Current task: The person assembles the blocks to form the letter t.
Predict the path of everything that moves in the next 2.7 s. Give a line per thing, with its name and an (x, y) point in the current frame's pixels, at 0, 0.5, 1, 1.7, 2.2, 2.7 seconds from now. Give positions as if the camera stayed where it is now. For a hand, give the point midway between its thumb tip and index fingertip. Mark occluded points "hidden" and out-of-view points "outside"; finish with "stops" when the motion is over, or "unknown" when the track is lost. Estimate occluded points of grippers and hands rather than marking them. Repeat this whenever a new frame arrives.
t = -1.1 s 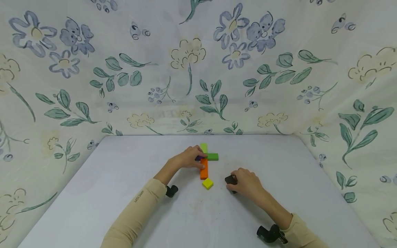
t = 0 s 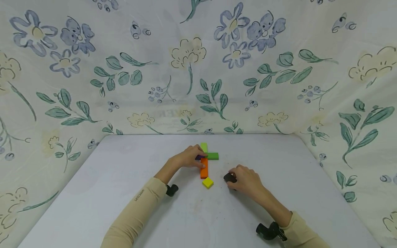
dark brown block: (230, 178) (228, 179) (225, 180) (222, 183) (221, 185) (220, 185)
right hand: (223, 179) (220, 181) (217, 181) (213, 184) (212, 187) (212, 187)

